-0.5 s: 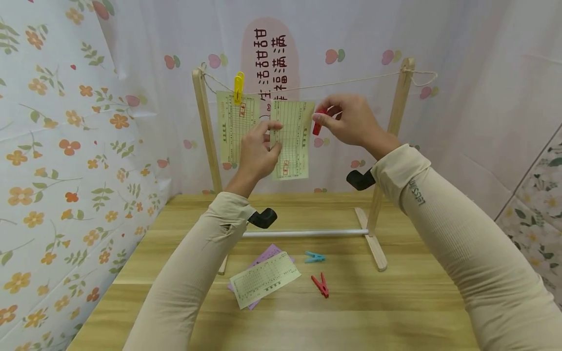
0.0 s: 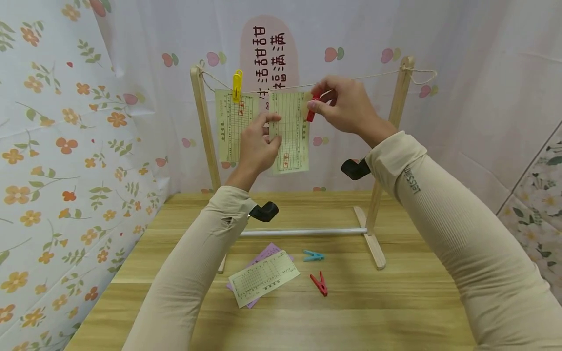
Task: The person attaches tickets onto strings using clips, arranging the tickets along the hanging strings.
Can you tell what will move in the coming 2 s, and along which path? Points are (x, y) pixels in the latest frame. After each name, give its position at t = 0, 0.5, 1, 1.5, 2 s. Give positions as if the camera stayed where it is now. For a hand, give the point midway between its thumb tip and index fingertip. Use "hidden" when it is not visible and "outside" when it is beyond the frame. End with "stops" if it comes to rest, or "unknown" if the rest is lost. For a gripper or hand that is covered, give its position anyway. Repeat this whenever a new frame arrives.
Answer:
red clothespin: (313, 109) (307, 95) (299, 81) (295, 77) (287, 83)
right hand: (314, 100) (308, 86) (302, 72) (299, 63) (289, 69)

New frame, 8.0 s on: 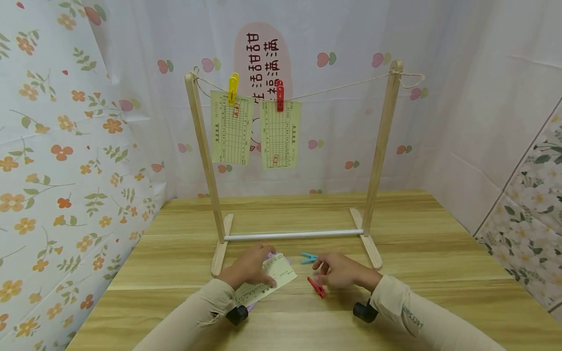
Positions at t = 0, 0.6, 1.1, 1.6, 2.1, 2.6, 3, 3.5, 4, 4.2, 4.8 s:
pale green ticket: (263, 282) (265, 282) (265, 281) (267, 280) (267, 276) (269, 271) (269, 264) (274, 253) (278, 239) (279, 234) (286, 219)
red clothespin: (317, 287) (316, 288) (317, 288) (321, 284) (323, 277) (323, 268) (324, 260) (326, 251) (326, 242) (327, 237) (329, 221)
left hand: (278, 271) (279, 273) (280, 272) (280, 270) (276, 259) (281, 250) (281, 248) (278, 237) (282, 227) (283, 223) (287, 207)
right hand: (318, 278) (317, 286) (318, 286) (320, 282) (321, 275) (321, 266) (322, 258) (324, 248) (325, 239) (326, 235) (327, 219)

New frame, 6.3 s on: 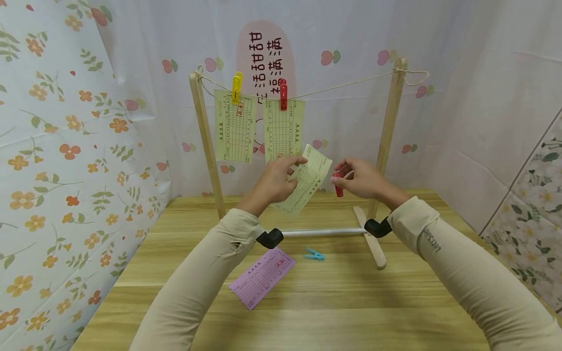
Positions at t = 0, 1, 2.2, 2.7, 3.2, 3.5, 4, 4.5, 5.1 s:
pale green ticket: (305, 179) (311, 165) (320, 143) (323, 136) (327, 132) stops
red clothespin: (338, 184) (341, 165) (345, 134) (346, 120) (348, 103) (347, 93) (340, 76) (335, 74) (329, 84)
left hand: (304, 170) (308, 156) (315, 134) (318, 127) (320, 125) (322, 124) (321, 121) stops
right hand: (337, 176) (341, 156) (345, 124) (347, 108) (350, 87) (349, 74) (344, 64) (341, 60) (333, 70)

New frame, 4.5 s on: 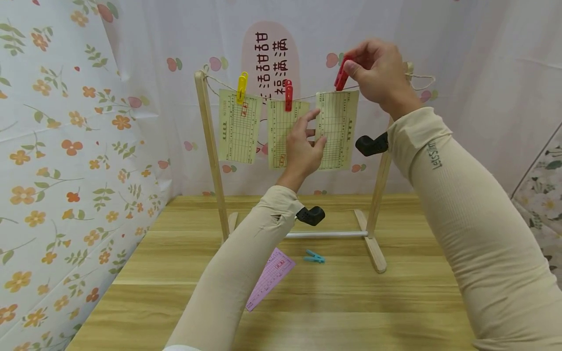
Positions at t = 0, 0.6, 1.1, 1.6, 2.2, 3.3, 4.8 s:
red clothespin: (342, 76) (336, 86) (335, 93) stops
left hand: (326, 123) (323, 122) (324, 123) (323, 127) (321, 128) (292, 148) (271, 253)
right hand: (348, 62) (339, 72) (338, 79) (335, 87) (339, 80) (352, 119) (319, 236)

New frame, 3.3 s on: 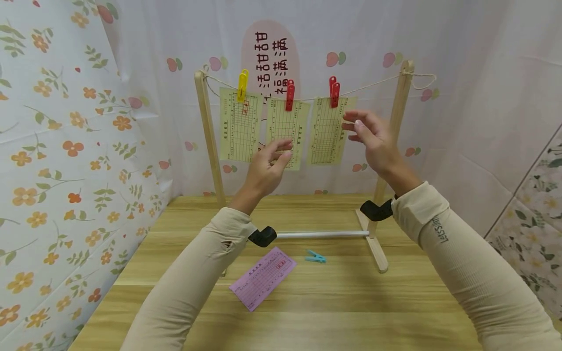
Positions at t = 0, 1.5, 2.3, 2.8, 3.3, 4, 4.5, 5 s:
purple ticket: (263, 278) (263, 278) (265, 279) (266, 278) (268, 275) (272, 267) (275, 262) (277, 257)
left hand: (293, 146) (272, 253) (270, 269) (268, 271) (269, 262) (270, 251) (274, 248) (277, 244)
right hand: (353, 117) (321, 235) (320, 262) (322, 265) (325, 259) (331, 259) (332, 264) (331, 256)

